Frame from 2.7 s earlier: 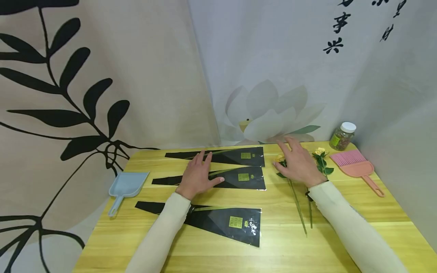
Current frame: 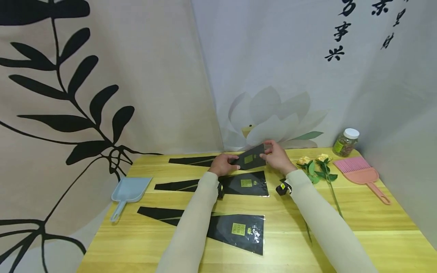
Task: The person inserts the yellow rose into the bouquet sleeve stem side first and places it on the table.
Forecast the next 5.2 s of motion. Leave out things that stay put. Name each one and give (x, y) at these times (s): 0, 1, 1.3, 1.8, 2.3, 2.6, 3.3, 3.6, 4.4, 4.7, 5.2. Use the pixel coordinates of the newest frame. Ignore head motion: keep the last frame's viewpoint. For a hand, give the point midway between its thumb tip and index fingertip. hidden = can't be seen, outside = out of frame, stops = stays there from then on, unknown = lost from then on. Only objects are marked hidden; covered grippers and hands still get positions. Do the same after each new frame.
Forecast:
left hand: (236, 162) (242, 155) (249, 153) (252, 154) (250, 153) (251, 154) (254, 156) stops
right hand: (258, 148) (257, 152) (256, 152) (253, 155) (254, 156) (258, 156) (264, 152) (269, 154) (291, 168) (295, 176) (295, 192)

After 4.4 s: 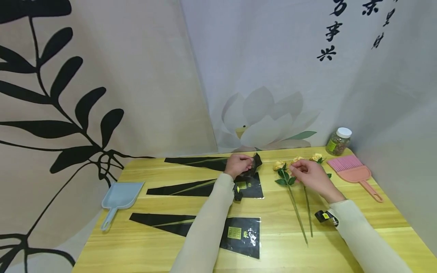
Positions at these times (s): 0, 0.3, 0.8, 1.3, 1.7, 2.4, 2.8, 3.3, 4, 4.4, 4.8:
yellow rose: (289, 187) (289, 187) (289, 187) (289, 189) (291, 178) (291, 142) (290, 138) (291, 135) (286, 139) (286, 140) (281, 141)
right hand: (286, 168) (289, 177) (289, 192) (288, 207) (287, 194) (277, 155) (274, 146) (272, 142) (269, 146) (267, 147) (261, 150)

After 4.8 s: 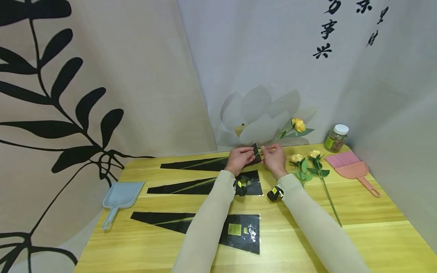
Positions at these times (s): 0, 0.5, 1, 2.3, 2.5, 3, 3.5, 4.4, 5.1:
yellow rose: (279, 139) (273, 139) (274, 140) (271, 143) (272, 143) (268, 144) (265, 146) stops

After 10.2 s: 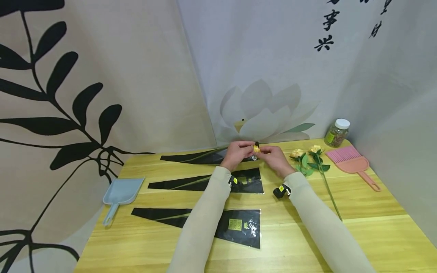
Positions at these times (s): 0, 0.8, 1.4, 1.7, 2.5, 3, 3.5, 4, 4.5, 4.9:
black bouquet sleeve: (213, 157) (212, 157) (212, 157) (213, 158) (211, 159) (206, 159) (206, 161) (205, 162) (212, 160) (212, 160)
yellow rose: (256, 149) (252, 156) (249, 158) (247, 159) (244, 158) (241, 157) stops
left hand: (250, 145) (249, 146) (249, 146) (251, 146) (244, 143) (235, 155) (235, 156) (232, 156) (223, 159) (219, 163)
right hand: (251, 151) (250, 151) (248, 151) (248, 152) (252, 146) (248, 149) (250, 150) (252, 149) (256, 158) (255, 166)

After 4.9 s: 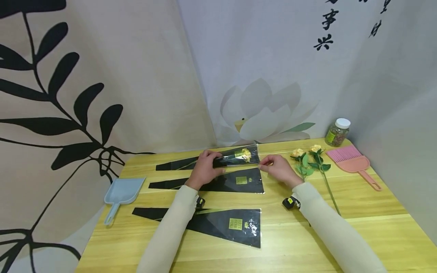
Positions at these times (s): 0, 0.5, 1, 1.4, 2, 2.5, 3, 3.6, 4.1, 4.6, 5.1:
black bouquet sleeve: (214, 183) (212, 178) (218, 180) (217, 182) (215, 189) (213, 186) (209, 185) (206, 189) (208, 186) (208, 190) (206, 192)
left hand: (220, 163) (225, 181) (229, 183) (230, 182) (230, 182) (229, 182) (232, 180) (246, 173) (249, 174) stops
right hand: (255, 166) (251, 172) (251, 175) (253, 176) (258, 172) (256, 176) (255, 176) (253, 176) (249, 178) (254, 176) (256, 177)

